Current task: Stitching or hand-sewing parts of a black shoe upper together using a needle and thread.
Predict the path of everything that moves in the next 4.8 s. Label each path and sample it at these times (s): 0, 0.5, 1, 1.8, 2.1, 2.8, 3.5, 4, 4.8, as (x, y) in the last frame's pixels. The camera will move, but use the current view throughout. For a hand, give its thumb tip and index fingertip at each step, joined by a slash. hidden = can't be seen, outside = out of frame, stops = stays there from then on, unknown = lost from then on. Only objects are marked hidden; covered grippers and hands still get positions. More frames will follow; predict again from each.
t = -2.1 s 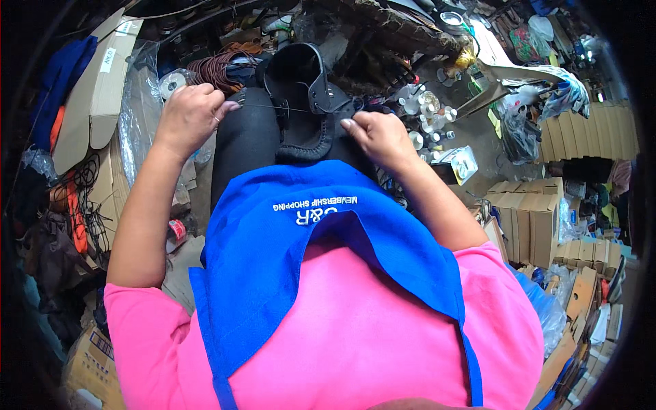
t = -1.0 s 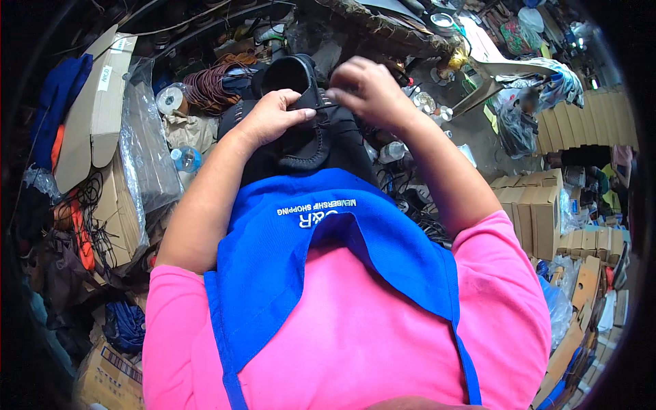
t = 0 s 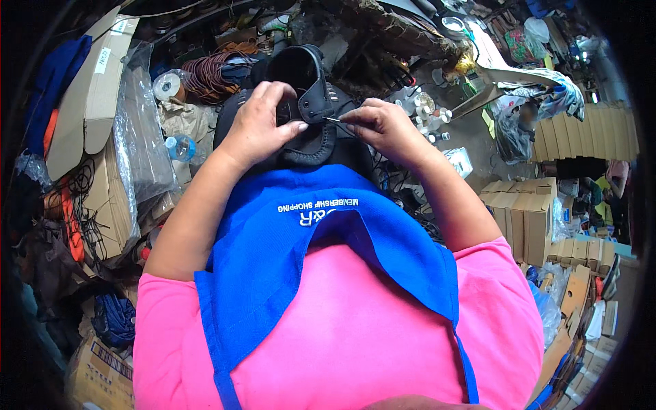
sewing needle with black thread: (333, 120) (319, 114) (315, 115) (330, 118) (328, 118) (340, 112) (402, 93) (375, 104) (393, 103)
sewing needle with black thread: hidden hidden hidden hidden hidden hidden (208, 144) (247, 126) (173, 165)
left hand: (300, 121)/(292, 91) (292, 125)/(313, 108) (297, 116)/(305, 110) (299, 120)/(307, 112) (304, 120)/(310, 109) (302, 124)/(294, 119) (218, 142)/(215, 141) (251, 124)/(247, 123) (175, 163)/(170, 147)
right hand: (353, 128)/(345, 119) (343, 121)/(313, 89) (352, 122)/(328, 95) (346, 126)/(343, 115) (340, 126)/(337, 113) (347, 113)/(349, 112) (413, 86)/(403, 88) (370, 107)/(371, 101) (399, 99)/(388, 105)

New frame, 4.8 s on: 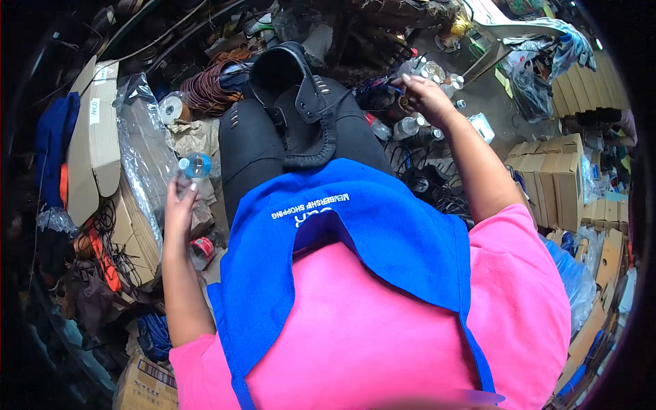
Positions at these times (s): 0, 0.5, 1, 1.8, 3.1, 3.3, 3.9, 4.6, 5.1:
black shoe upper: (295, 107) (314, 109) (298, 66) (230, 125) (233, 168) (233, 168) (233, 168) (236, 167) (240, 165)
sewing needle with black thread: (398, 82) (413, 90) hidden hidden (235, 130) (234, 131) (234, 132) (235, 132) hidden
left hand: (191, 182)/(184, 168) (290, 79)/(326, 76) (263, 51)/(251, 25) (197, 115)/(188, 93) (212, 137)/(217, 133) (212, 137)/(218, 134) (214, 137)/(220, 134) (215, 138)/(219, 126) (223, 137)/(224, 129)
right hand: (403, 77)/(393, 85) (418, 87)/(407, 92) (358, 84)/(363, 70) (371, 103)/(368, 111) (250, 129)/(245, 125) (250, 129)/(245, 125) (249, 129)/(251, 127) stops

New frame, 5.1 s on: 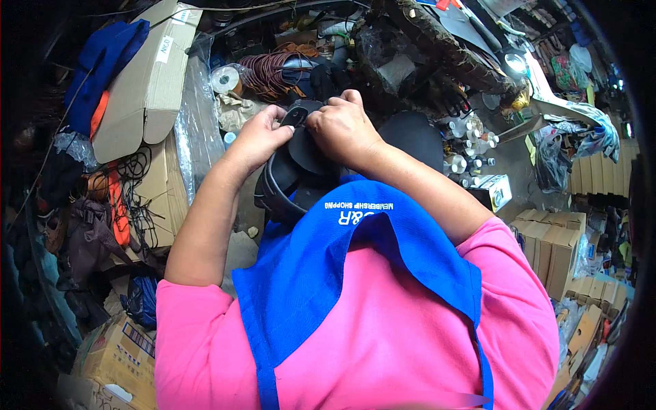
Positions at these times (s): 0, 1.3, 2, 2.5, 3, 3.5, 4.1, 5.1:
black shoe upper: (299, 161) (296, 162) (297, 161) (318, 109) (321, 111) (317, 107) (310, 100) (288, 129)
left hand: (290, 129)/(291, 120) (288, 130)/(295, 124) (293, 137)/(296, 125) (286, 127)/(297, 101) (287, 134)/(299, 106) (286, 136)/(293, 107) (279, 126)/(282, 102) (280, 124)/(301, 119)
right hand: (316, 128)/(320, 130) (320, 130)/(323, 131) (317, 128)/(319, 129) (334, 121)/(326, 108) (320, 124)/(312, 118) (317, 121)/(310, 114) (316, 113)/(314, 111) (335, 117)/(330, 109)

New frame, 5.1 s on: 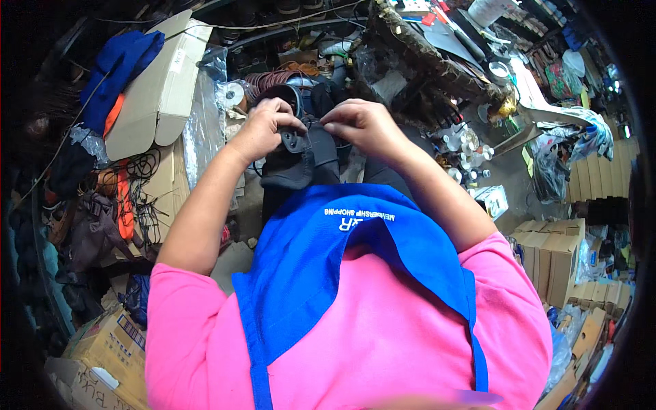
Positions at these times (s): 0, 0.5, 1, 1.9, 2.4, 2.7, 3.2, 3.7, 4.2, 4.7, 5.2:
black shoe upper: (288, 138) (287, 141) (289, 140) (261, 148) (261, 148) (277, 145) (253, 133) (228, 104) (253, 139) (269, 143) (270, 143)
sewing needle with black thread: (316, 122) hidden hidden (391, 86) (433, 144) (309, 137) hidden hidden hidden hidden (297, 148)
sewing needle with black thread: hidden hidden hidden hidden hidden hidden (325, 81) (321, 198) stops
left hand: (281, 134)/(300, 131) (305, 141)/(313, 129) (310, 139)/(301, 131) (273, 145)/(268, 136) (272, 145)/(271, 137) (279, 142)/(283, 134) (262, 106)/(252, 122) (227, 97)/(229, 93) (261, 146)/(258, 129) (278, 148)/(264, 135) (276, 150)/(265, 146)
right hand: (330, 127)/(326, 121) (327, 152)/(323, 148) (330, 155)/(326, 151) (409, 73)/(392, 79) (433, 154)/(427, 145) (327, 150)/(321, 135) (336, 66)/(319, 88) (304, 155)/(297, 144) (346, 84)/(343, 81) (379, 95)/(381, 77) (314, 152)/(301, 144)

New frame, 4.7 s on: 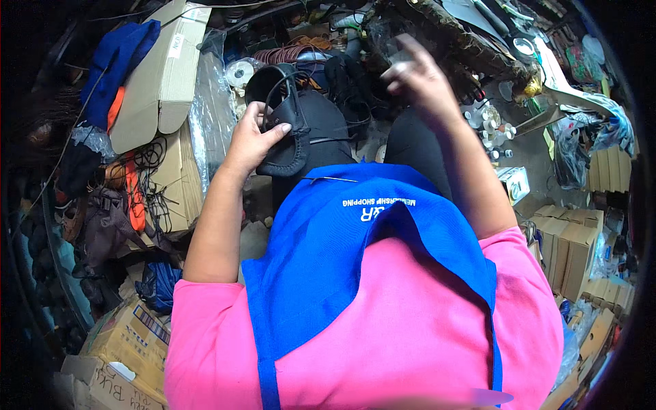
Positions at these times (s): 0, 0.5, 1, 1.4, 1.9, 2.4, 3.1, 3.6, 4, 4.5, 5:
sewing needle with black thread: hidden (310, 125) (308, 126) (313, 123) (323, 118) (322, 119) (314, 121) (298, 123) (288, 138) (238, 132) (289, 115)
left hand: (289, 126)/(274, 113) (287, 128)/(275, 125) (287, 128)/(277, 125) (286, 126)/(303, 114) (308, 121)/(316, 110) (308, 122)/(317, 111) (307, 121)/(315, 112) (294, 120)/(293, 107) (273, 145)/(271, 142) (194, 111)/(202, 114) (276, 123)/(282, 111)
right hand: (397, 67)/(398, 48) (328, 129)/(314, 121) (326, 130)/(313, 124) (328, 125)/(318, 120) (332, 121)/(324, 119) (332, 125)/(325, 123) (329, 124)/(327, 120) (318, 128)/(315, 104) (313, 135)/(292, 100) (308, 137)/(287, 99) (304, 124)/(301, 99)

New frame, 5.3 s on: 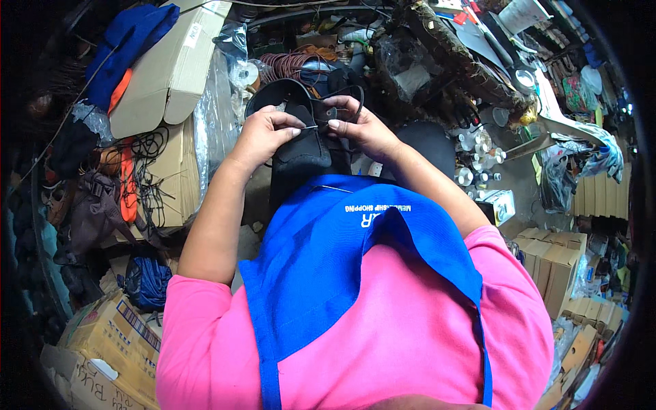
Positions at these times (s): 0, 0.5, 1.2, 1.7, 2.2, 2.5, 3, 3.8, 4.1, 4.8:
sewing needle with black thread: (309, 127) (308, 128) (399, 94) (327, 113) (400, 79) (417, 77) (310, 130) (317, 128) (328, 134) (333, 135)
left hand: (296, 133)/(300, 125) (298, 134)/(302, 126) (302, 114)/(297, 118) (296, 112)/(300, 113) (301, 121)/(300, 118) (295, 136)/(297, 130) (292, 136)/(296, 127) (294, 149)/(303, 131) (311, 135)/(311, 120) (313, 136)/(320, 126)
right hand: (330, 125)/(322, 105) (326, 127)/(320, 104) (390, 90)/(385, 90) (311, 132)/(309, 126) (400, 72)/(392, 79) (418, 77)/(410, 79) (325, 141)/(315, 132) (329, 139)/(323, 132) (333, 139)/(329, 135) (339, 138)/(331, 136)

